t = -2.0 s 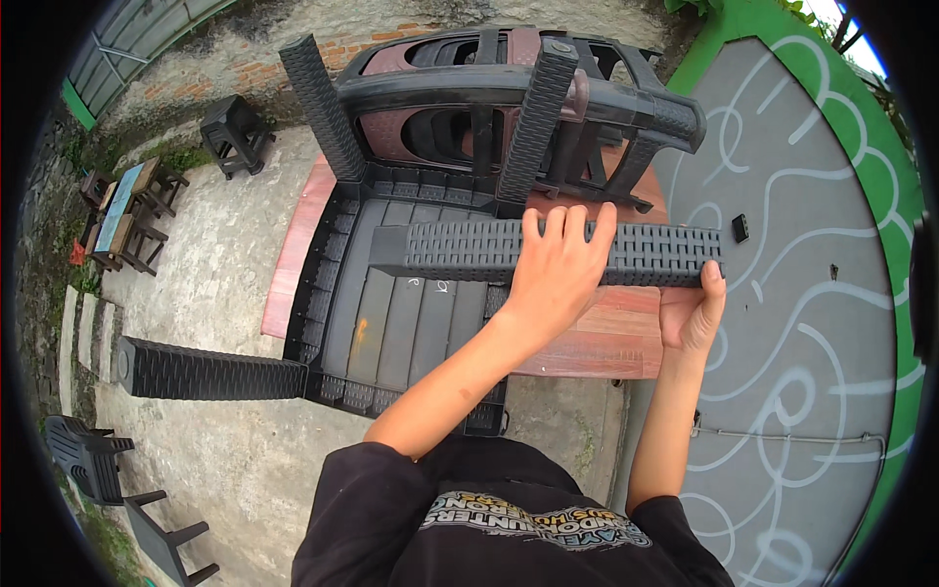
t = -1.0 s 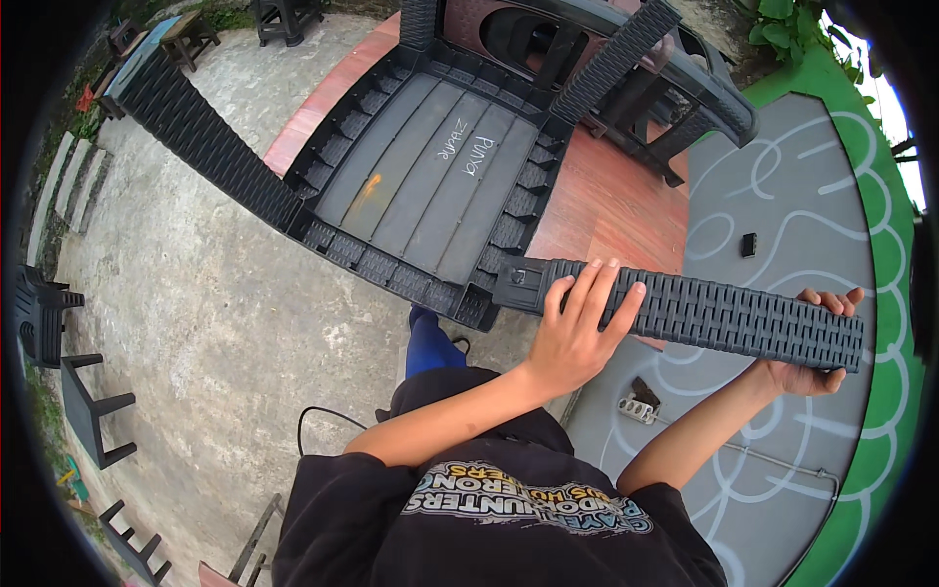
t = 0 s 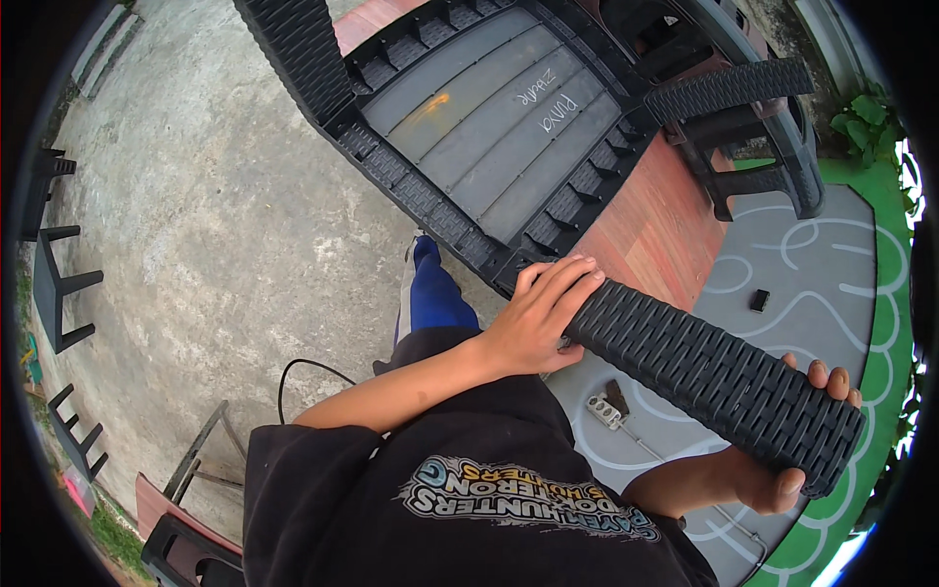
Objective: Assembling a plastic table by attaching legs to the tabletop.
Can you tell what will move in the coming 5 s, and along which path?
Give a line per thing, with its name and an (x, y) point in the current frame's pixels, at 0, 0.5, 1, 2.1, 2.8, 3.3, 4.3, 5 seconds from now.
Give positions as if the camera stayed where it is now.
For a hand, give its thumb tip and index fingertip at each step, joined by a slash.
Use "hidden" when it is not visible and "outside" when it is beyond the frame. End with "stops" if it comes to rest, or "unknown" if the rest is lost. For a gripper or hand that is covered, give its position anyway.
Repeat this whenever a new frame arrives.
black woven plastic table leg: (682, 360) (671, 327) (673, 301) (671, 318) (686, 342) (684, 333) (688, 300) (787, 346)
left hand: (577, 344)/(599, 274) (587, 341)/(590, 259) (588, 336)/(590, 257) (474, 273)/(422, 239) (463, 252)/(475, 257) (468, 250)/(477, 254) (467, 251)/(480, 254) (482, 273)/(477, 254)
right hand: (791, 481)/(847, 385) (836, 442)/(870, 339) (851, 403)/(874, 310) (841, 442)/(871, 334) (809, 484)/(866, 354) (801, 497)/(858, 330) (779, 458)/(834, 296) unknown

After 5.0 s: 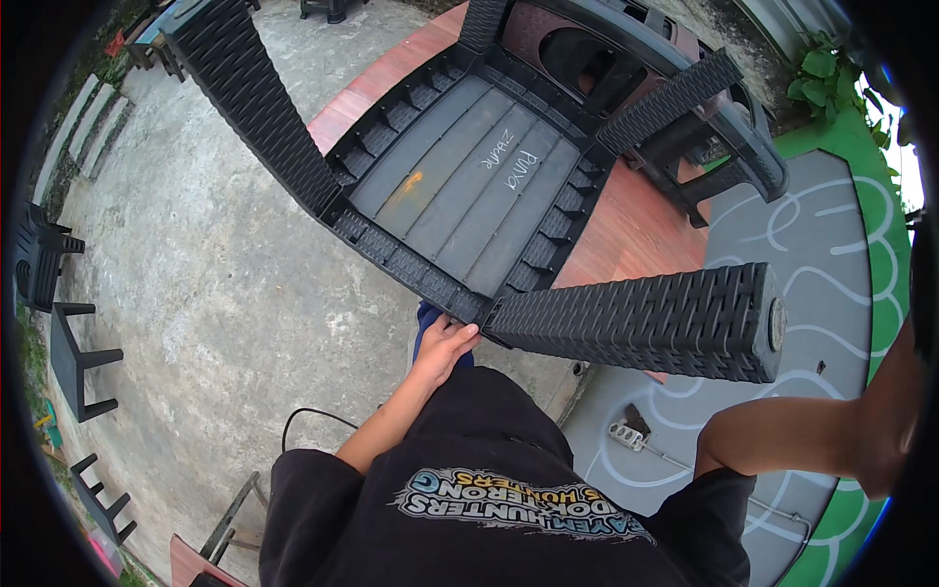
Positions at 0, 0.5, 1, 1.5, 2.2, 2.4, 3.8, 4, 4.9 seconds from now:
black woven plastic table leg: (638, 318) (631, 324) (621, 313) (629, 301) (709, 246) (694, 270) (646, 100) (597, 78) (440, 147)
left hand: (472, 325)/(467, 309) (467, 323)/(462, 310) (472, 319)/(459, 301) (469, 316)/(465, 303) (469, 309)/(469, 312) (473, 313)/(459, 329) (397, 274)/(369, 227) (288, 197)/(213, 180) (310, 200)/(271, 154)
right hand: (787, 405)/(850, 126) (723, 357)/(699, 159) (646, 353)/(704, 225) (659, 343)/(712, 238) (831, 278)/(828, 188) (835, 307)/(836, 213) (729, 22)/outside outside (391, 128)/(401, 73)

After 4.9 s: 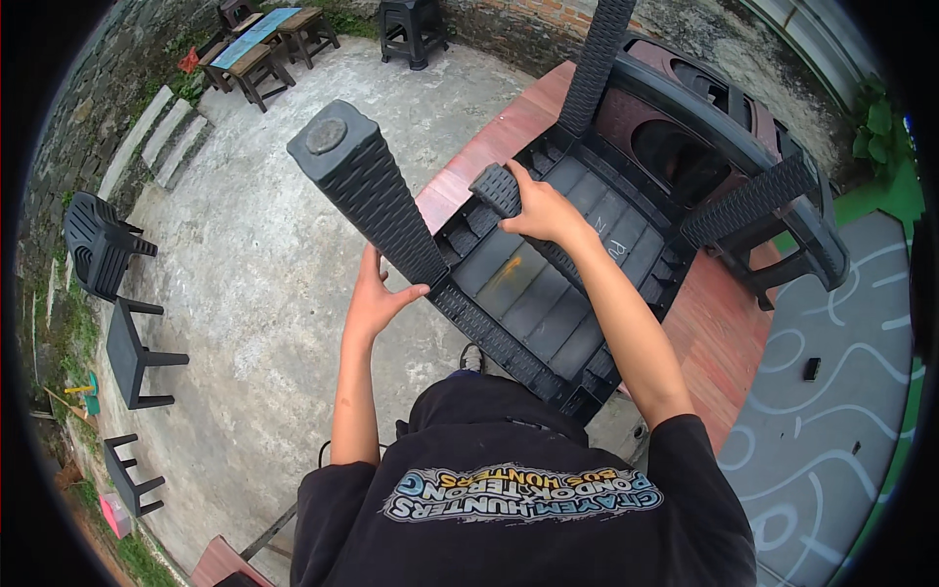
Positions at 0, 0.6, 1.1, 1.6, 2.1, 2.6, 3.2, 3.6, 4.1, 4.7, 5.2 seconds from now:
black woven plastic table leg: (546, 242) (560, 258) stops
black woven plastic table leg: (374, 198) (371, 196) (380, 191) (444, 27) (656, 134) (732, 233) (771, 314) (770, 373) (713, 468) (677, 471) (672, 450)
left hand: (425, 288)/(384, 235) (443, 292)/(414, 268) (454, 282)/(441, 258) (442, 286)/(410, 261) (507, 268)/(488, 215) (605, 359)/(613, 287) (612, 407)/(650, 382) (603, 399)/(623, 373) (588, 418)/(615, 392) (564, 416)/(592, 382) (549, 407)/(573, 378)
right hand: (505, 225)/(511, 166) (366, 267)/(373, 132) (375, 239)/(377, 159) outside (695, 84)/(690, 67) (780, 212)/(776, 186) (836, 303)/(807, 230) (845, 352)/(836, 335) (769, 486)/(790, 470) (688, 464)/(731, 469) (665, 450)/(710, 452)

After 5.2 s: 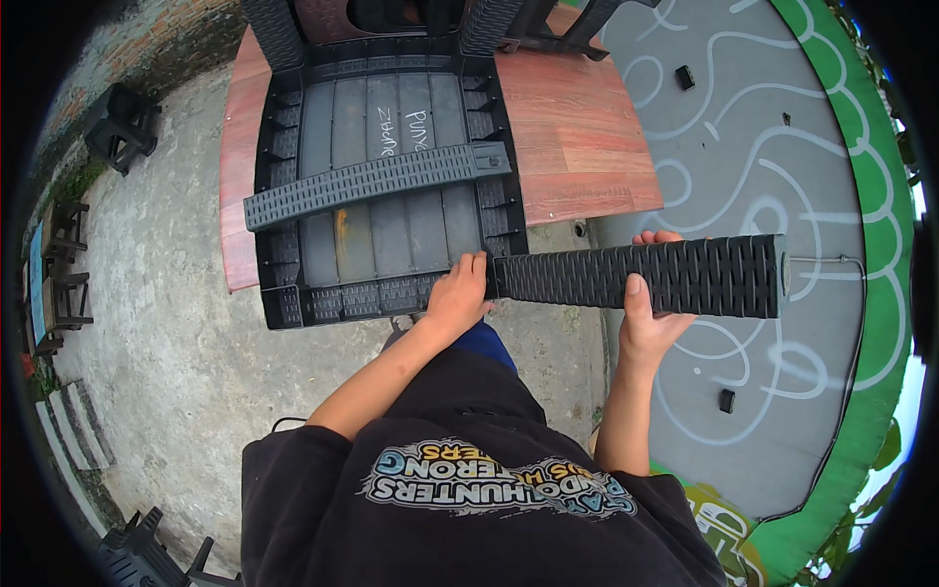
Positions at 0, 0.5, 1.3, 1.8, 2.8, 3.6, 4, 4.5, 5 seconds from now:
black plastic tabletop: (387, 179) (387, 179) (387, 179) (387, 179) (387, 179) (387, 179) (387, 179) (383, 189) (409, 308)
black woven plastic table leg: (376, 181) (376, 181) (282, 130) (124, 313) (151, 346) (175, 351) (178, 348) (182, 209) (139, 297)
black woven plastic table leg: (638, 276) (636, 280) (624, 280) (624, 280) (624, 280) (624, 280) (624, 280) (666, 237) (857, 309)
left hand: (490, 302)/(484, 261) (490, 305)/(477, 300) (286, 171)/(268, 81) unknown
right hand: (629, 272)/(673, 237) (600, 282)/(656, 246) (443, 322)/(466, 265) (259, 296)/(233, 222) (301, 339)/(287, 284) (304, 341)/(301, 280) (335, 325)/(334, 323) (331, 332)/(331, 324) (413, 516)/(414, 490)

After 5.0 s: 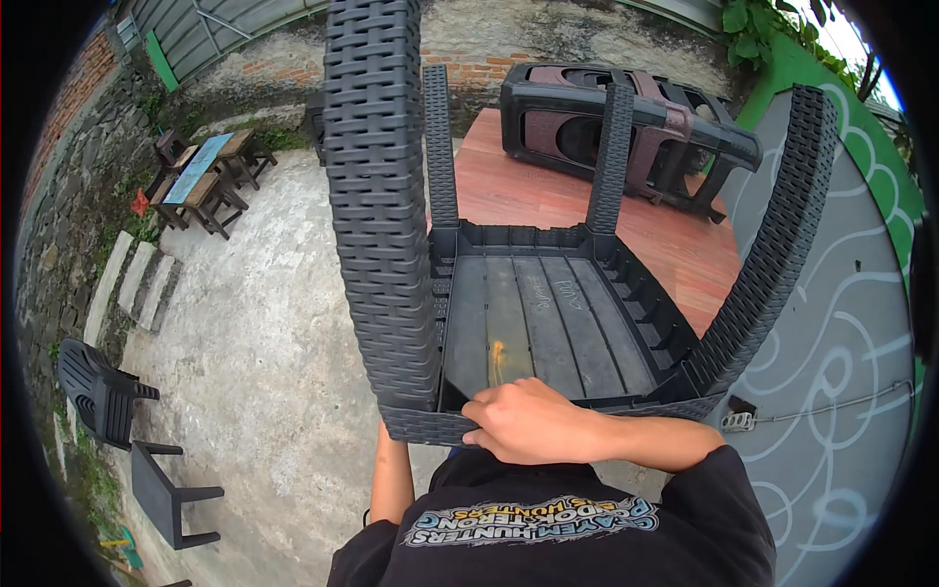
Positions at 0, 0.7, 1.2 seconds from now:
black plastic tabletop: (543, 330) (370, 395) (242, 312)
black woven plastic table leg: (381, 213) (225, 204) (158, 226)
black woven plastic table leg: (778, 249) (409, 78) (183, 128)
left hand: (395, 361)/(389, 339) (328, 368)/(281, 332) (263, 358)/(227, 331)
right hand: (472, 441)/(487, 424) (328, 495)/(343, 438) (154, 328)/(170, 293)

